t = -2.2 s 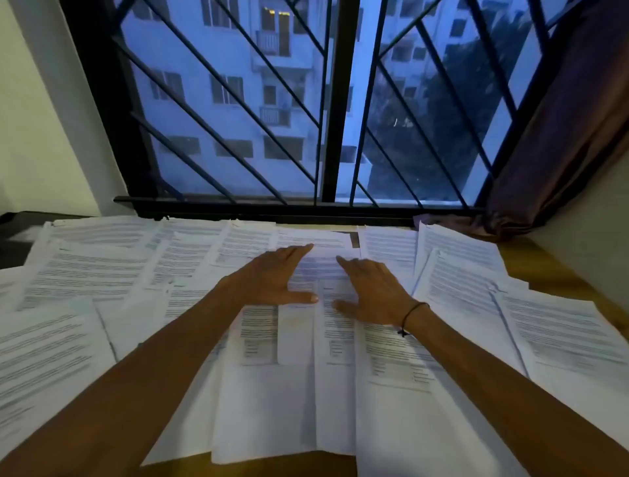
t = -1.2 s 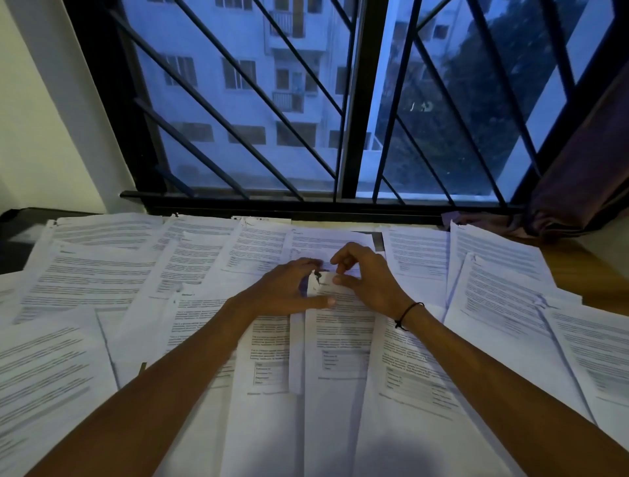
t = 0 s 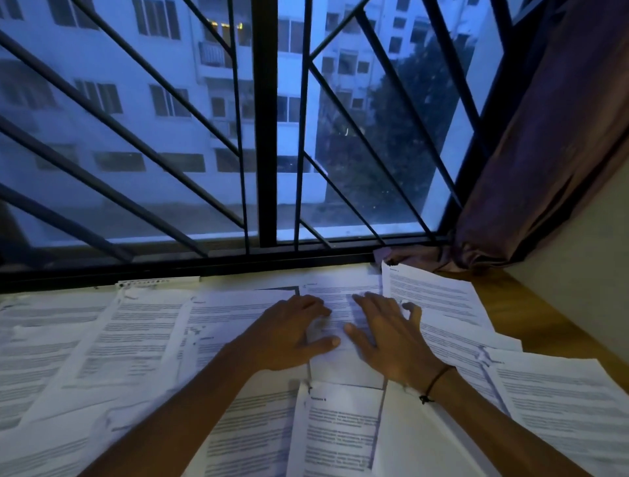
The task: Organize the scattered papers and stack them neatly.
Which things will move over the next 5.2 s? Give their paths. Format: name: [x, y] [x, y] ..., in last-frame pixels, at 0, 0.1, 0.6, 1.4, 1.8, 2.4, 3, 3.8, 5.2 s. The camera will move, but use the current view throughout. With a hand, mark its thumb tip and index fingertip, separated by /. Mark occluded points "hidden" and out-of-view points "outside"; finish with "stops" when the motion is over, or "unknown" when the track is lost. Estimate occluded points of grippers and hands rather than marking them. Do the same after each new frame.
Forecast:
printed paper sheets: [565, 413] [565, 413] [565, 413] [565, 413] outside outside [529, 463] [458, 392] [401, 393]
printed paper sheet: [452, 369] [452, 369] [452, 369] [452, 369] [452, 369] [452, 369] [440, 429] hidden hidden
printed paper sheet: [434, 295] [434, 295] [434, 295] [434, 295] [434, 295] [434, 295] [434, 295] [434, 295] [465, 327]
left hand: [336, 337]/[331, 307] [344, 334]/[338, 304] [394, 315]/[384, 293] [422, 344]/[409, 297] [462, 366]/[449, 315] [477, 394]/[463, 330] [456, 368]/[430, 312] [439, 330]/[447, 306] [390, 327]/[390, 319]
right hand: [349, 322]/[353, 298] [359, 314]/[366, 293] [392, 314]/[392, 288] [464, 340]/[491, 328] [490, 402]/[509, 389] [536, 392]/[559, 365] [574, 402]/[587, 391] [535, 374]/[530, 364] [460, 311]/[473, 306]

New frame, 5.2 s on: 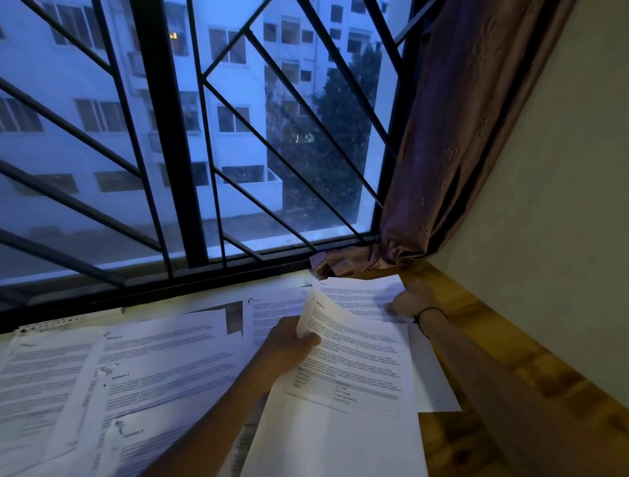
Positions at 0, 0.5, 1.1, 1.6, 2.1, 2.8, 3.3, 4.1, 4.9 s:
printed paper sheets: [342, 393] [354, 371] [386, 311] [379, 262] [360, 262] [189, 295] [156, 325] [143, 331] [243, 318]
printed paper sheet: [393, 320] [406, 321] hidden hidden hidden hidden hidden hidden hidden
printed paper sheet: [270, 320] [270, 320] [270, 320] [270, 320] [270, 320] [270, 320] [270, 320] [270, 320] [339, 324]
left hand: [318, 332]/[320, 324] [309, 302]/[319, 299] [360, 269]/[362, 260] [362, 255]/[358, 237] [331, 238]/[333, 229] [176, 267]/[174, 267] [148, 294]/[148, 285] [135, 302]/[138, 298] [227, 290]/[230, 283]
right hand: [387, 306]/[400, 299] [408, 282]/[390, 291] [422, 278]/[416, 258] [397, 257]/[402, 233] [378, 259]/[379, 239] [319, 286]/[320, 289] [272, 311]/[274, 306] [268, 316]/[279, 294] [318, 277]/[320, 259]

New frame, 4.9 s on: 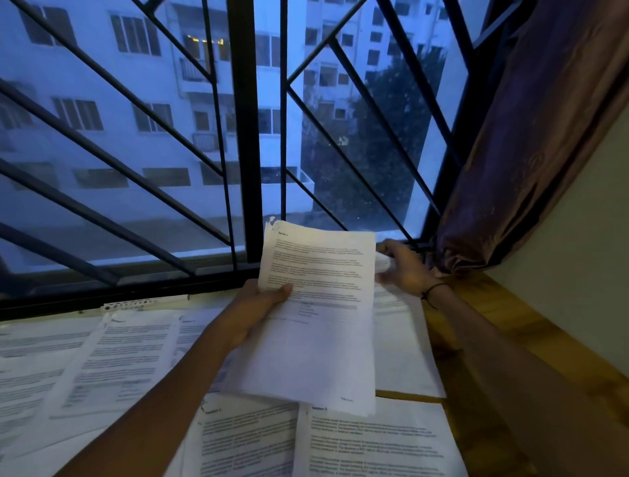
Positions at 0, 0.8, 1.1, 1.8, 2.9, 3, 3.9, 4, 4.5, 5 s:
printed paper sheets: [313, 315] [360, 277] [359, 258] [354, 249] [313, 240] [288, 226] [48, 294] [33, 300] outside outside
left hand: [293, 286]/[294, 280] [338, 254]/[320, 236] [335, 251]/[325, 234] [335, 258]/[330, 236] [282, 224]/[282, 215] [256, 213]/[255, 203] [7, 280]/[9, 268] outside outside outside
right hand: [375, 280]/[378, 262] [391, 271]/[386, 249] [395, 252]/[398, 234] [375, 274]/[378, 251] [337, 257]/[336, 244] [327, 254]/[324, 242] [237, 320]/[237, 303] [232, 325]/[229, 307] [185, 340]/[188, 319] [178, 337]/[180, 313]

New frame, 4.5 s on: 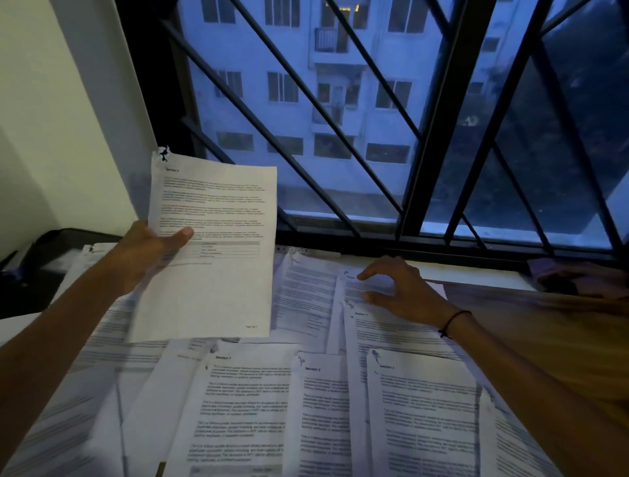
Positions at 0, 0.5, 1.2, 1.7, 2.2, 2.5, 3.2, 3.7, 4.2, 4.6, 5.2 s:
printed paper sheets: [208, 246] [199, 257] [205, 262] [155, 263] [82, 270] [46, 281] [62, 285] [75, 286] [71, 278] outside [112, 294]
left hand: [193, 230]/[192, 220] [184, 241]/[187, 235] [192, 243]/[194, 234] [138, 245]/[144, 240] [56, 255]/[61, 253] [14, 263]/[15, 272] [37, 266]/[43, 267] [50, 273]/[62, 265] [50, 264]/[58, 255] outside [69, 281]/[76, 268]
right hand: [362, 294]/[359, 276] [352, 289]/[351, 268] [343, 287]/[345, 264] [304, 280]/[305, 256] [251, 283]/[252, 260] [231, 282]/[230, 258] [243, 285]/[235, 261] [243, 288]/[233, 263] [240, 288]/[230, 263] [190, 296]/[186, 272] [151, 260]/[145, 251]

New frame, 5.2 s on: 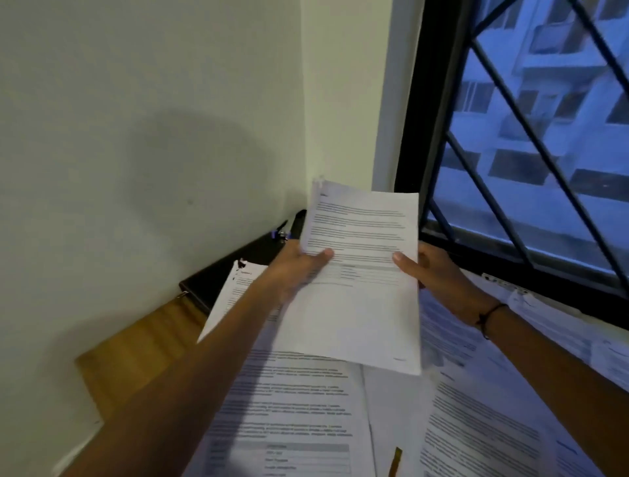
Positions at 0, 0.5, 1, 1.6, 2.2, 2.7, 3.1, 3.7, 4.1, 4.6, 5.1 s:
printed paper sheets: [356, 275] [395, 275] [391, 278] [403, 285] [447, 294] [455, 295] [456, 294] [458, 296] [460, 290] [401, 241] [402, 212]
printed paper sheet: [477, 263] [477, 263] [477, 263] [477, 263] [477, 263] [477, 263] [477, 263] [372, 219] [370, 214] [355, 198] hidden
left hand: [332, 255]/[333, 246] [360, 256]/[360, 250] [349, 253]/[351, 252] [265, 243]/[273, 249] [307, 240]/[312, 247] [312, 234]/[316, 241] [319, 236]/[316, 235] [335, 238]/[339, 238] [333, 233]/[338, 230] [359, 179]/[362, 177] [355, 158]/[360, 155]
right hand: [397, 257]/[388, 247] [416, 255]/[416, 239] [414, 263]/[411, 240] [424, 271]/[422, 248] [473, 279]/[473, 257] [485, 275]/[485, 253] [488, 275]/[487, 250] [492, 276]/[492, 252] [490, 272]/[492, 245] [438, 229]/[441, 210] [434, 191]/[433, 175]

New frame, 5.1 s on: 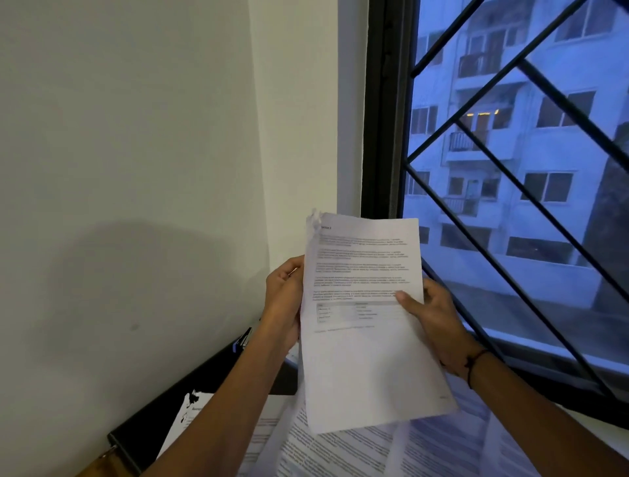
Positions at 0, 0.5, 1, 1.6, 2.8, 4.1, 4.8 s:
printed paper sheets: [369, 320] [381, 284] [409, 319] [421, 382] [429, 371] [454, 383] [455, 386]
left hand: [316, 268]/[321, 265] [304, 210]/[327, 220] [354, 257]/[363, 255] [402, 363]/[384, 332] [397, 324]/[389, 310] [377, 337]/[366, 334] [381, 359]/[386, 358]
right hand: [397, 295]/[393, 279] [420, 260]/[424, 240] [454, 308]/[484, 274] [461, 375]/[455, 336] [467, 329]/[458, 316] [546, 359]/[552, 340] [521, 398]/[521, 376]

